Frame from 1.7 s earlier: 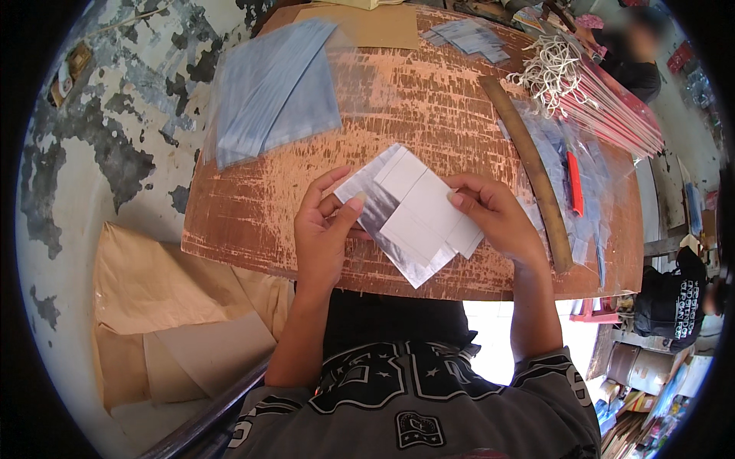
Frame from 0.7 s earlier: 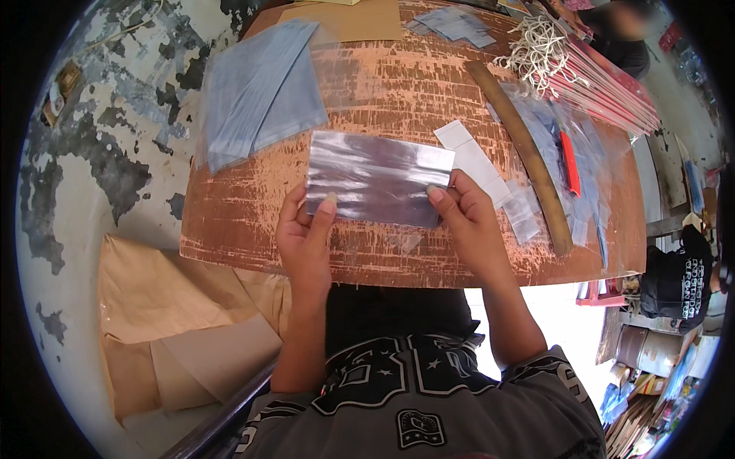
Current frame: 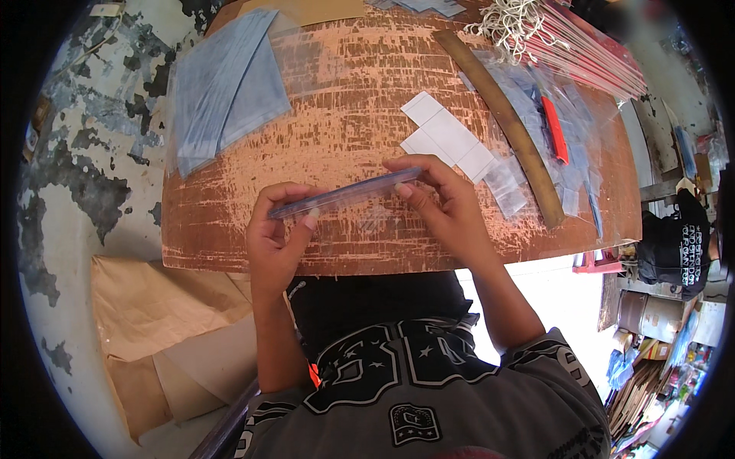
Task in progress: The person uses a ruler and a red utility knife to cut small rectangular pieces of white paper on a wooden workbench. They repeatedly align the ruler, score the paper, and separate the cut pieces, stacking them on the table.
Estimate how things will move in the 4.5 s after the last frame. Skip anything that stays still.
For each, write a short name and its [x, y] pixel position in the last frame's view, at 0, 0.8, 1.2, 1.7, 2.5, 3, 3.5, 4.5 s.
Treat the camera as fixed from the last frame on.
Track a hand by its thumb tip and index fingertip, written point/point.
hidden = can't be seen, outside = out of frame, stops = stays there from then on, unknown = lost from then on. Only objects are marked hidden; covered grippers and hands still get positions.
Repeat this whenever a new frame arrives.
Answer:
white T-shaped paper template: [444, 137] [444, 137] [444, 137] [443, 136] [468, 101] [436, 79] [448, 83] [452, 89]
small stack of clear rectangular plastic sheets: [345, 193] [352, 193] [341, 186] [331, 195] [350, 173] stops
left hand: [314, 215]/[300, 189] [299, 216]/[301, 202] [291, 197]/[293, 199] [284, 195]/[286, 201] [302, 163]/[304, 170] [287, 196]/[278, 197] [290, 201]/[278, 201] [287, 204]/[282, 198]
right hand: [398, 189]/[392, 167] [409, 188]/[409, 183] [403, 183]/[402, 175] [458, 154]/[478, 122] [501, 118]/[498, 110] [474, 90]/[467, 80] [488, 92]/[479, 86] [491, 97]/[480, 92]

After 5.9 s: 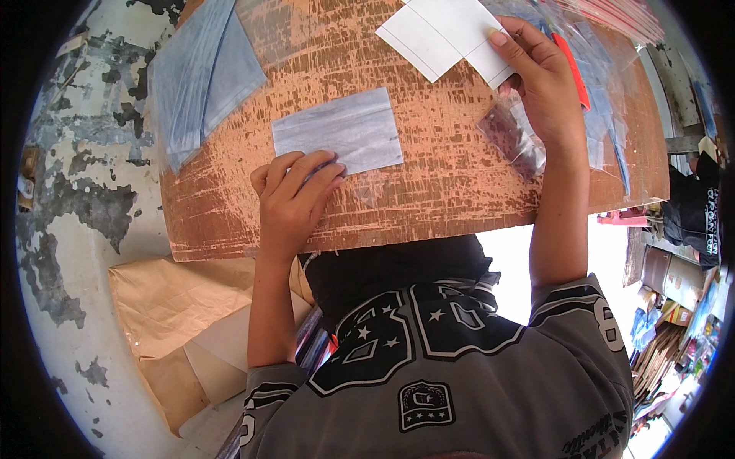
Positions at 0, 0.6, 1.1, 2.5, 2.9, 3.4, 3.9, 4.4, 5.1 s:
white T-shaped paper template: [446, 31] [443, 31] [372, 100] [341, 129] [341, 130] [339, 134] stops
left hand: [339, 182]/[336, 169] [337, 183]/[335, 168] [265, 178]/[261, 173] [281, 135]/[276, 139] [285, 136]/[278, 142] [282, 140]/[278, 144] [280, 140]/[277, 148] stops
right hand: [494, 33]/[481, 26] [492, 35]/[478, 27] [418, 81]/[410, 63] [369, 97]/[363, 93] [369, 101]/[362, 94] [385, 104]/[379, 85] [391, 105]/[390, 89] [391, 101]/[392, 90] [386, 100]/[389, 92]

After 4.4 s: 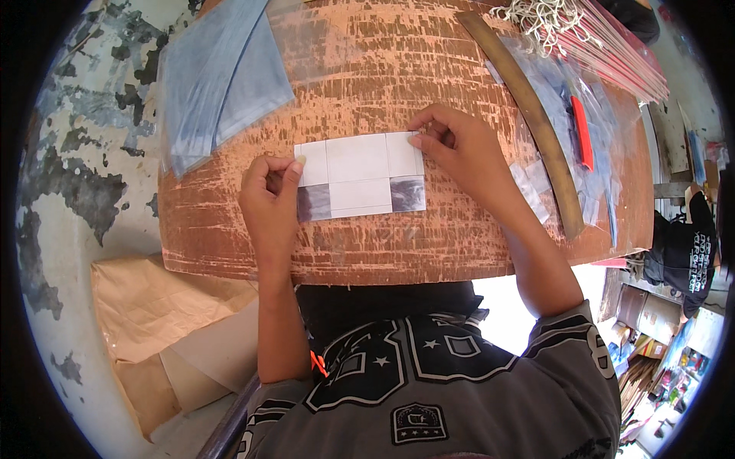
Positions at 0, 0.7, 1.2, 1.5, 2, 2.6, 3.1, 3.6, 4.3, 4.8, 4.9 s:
left hand: [299, 164]/[293, 170] [294, 160]/[291, 168] [298, 161]/[293, 166] [299, 163]/[294, 165] [304, 157]/[296, 159] [304, 158]/[294, 159] [305, 161]/[295, 162] [305, 163]/[298, 165] [356, 191]/[354, 170] [355, 194]/[360, 171] [356, 192]/[369, 166]
right hand: [417, 143]/[419, 133] [412, 141]/[416, 134] [416, 138]/[421, 131] [419, 137]/[415, 128] [373, 194]/[407, 151] [374, 208]/[407, 155] [370, 213]/[387, 149] [375, 213]/[372, 151] [372, 214]/[371, 152] [370, 210]/[373, 149] [372, 209]/[378, 146]

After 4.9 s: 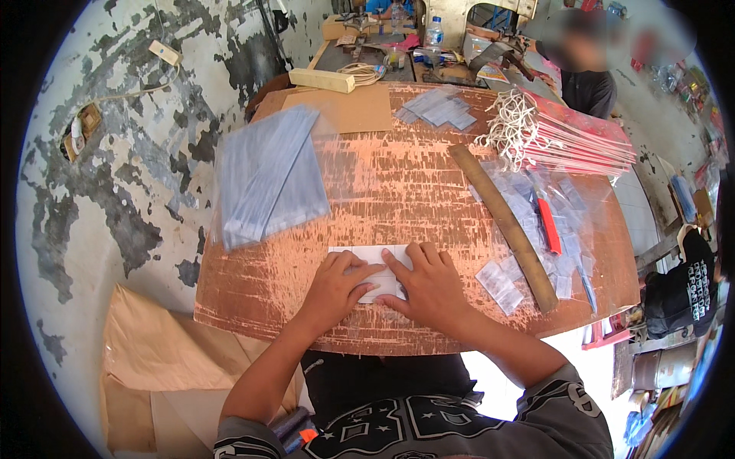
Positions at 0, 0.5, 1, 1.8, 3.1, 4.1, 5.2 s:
red utility knife: [548, 223] [548, 223] [548, 223] [544, 245] [419, 333] stops
left hand: [369, 287]/[380, 268] [369, 292]/[383, 270] [368, 295]/[383, 271] [375, 295]/[393, 272] [377, 292]/[402, 269] [380, 292]/[403, 270] unknown
right hand: [381, 301]/[388, 253] [390, 300]/[405, 254] [490, 234]/[498, 223] [545, 224]/[536, 216] [412, 299]/[398, 319] [409, 305]/[398, 325] [410, 306]/[399, 328]

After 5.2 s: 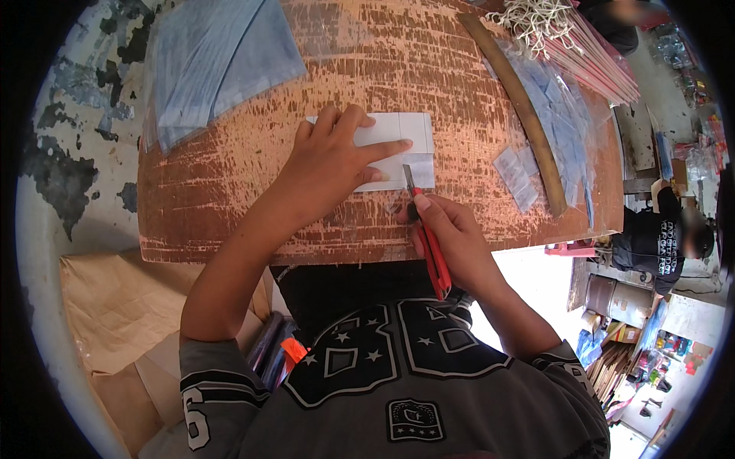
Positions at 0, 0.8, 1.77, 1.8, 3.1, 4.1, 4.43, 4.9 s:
red utility knife: [428, 236] [424, 255] [465, 254] [470, 247] [474, 148] [451, 151] [456, 151] [465, 150]
right hand: [421, 195]/[402, 223] [418, 216]/[402, 242] [472, 221]/[435, 231] [480, 218]/[441, 226] [474, 161]/[474, 145] [454, 165]/[452, 146] [459, 162]/[467, 152] [468, 162]/[472, 150]

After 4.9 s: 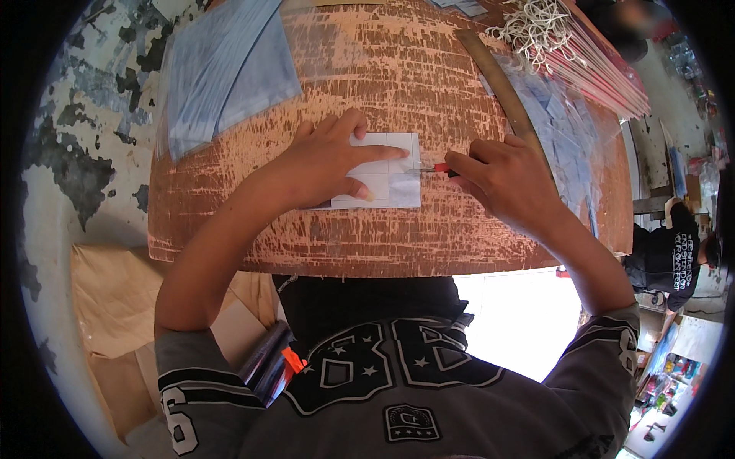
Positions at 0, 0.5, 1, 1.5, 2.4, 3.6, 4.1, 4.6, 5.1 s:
red utility knife: [455, 169] [461, 170] [464, 171] [465, 172] [467, 175] [477, 130] [497, 157] [507, 131] [491, 137]
left hand: [358, 198]/[397, 157] [358, 197]/[397, 159] [359, 197]/[396, 157] [357, 198]/[395, 158] [356, 198]/[394, 158] [357, 199]/[394, 160] [364, 197]/[396, 162] [361, 197]/[388, 160] [358, 198]/[364, 164]
right hand: [458, 181]/[462, 169] [462, 181]/[470, 169] [464, 183]/[472, 171] [465, 186]/[473, 172] [470, 190]/[468, 170] [452, 139]/[461, 138] [485, 130]/[483, 121] [496, 125]/[502, 116] [481, 138]/[496, 126]

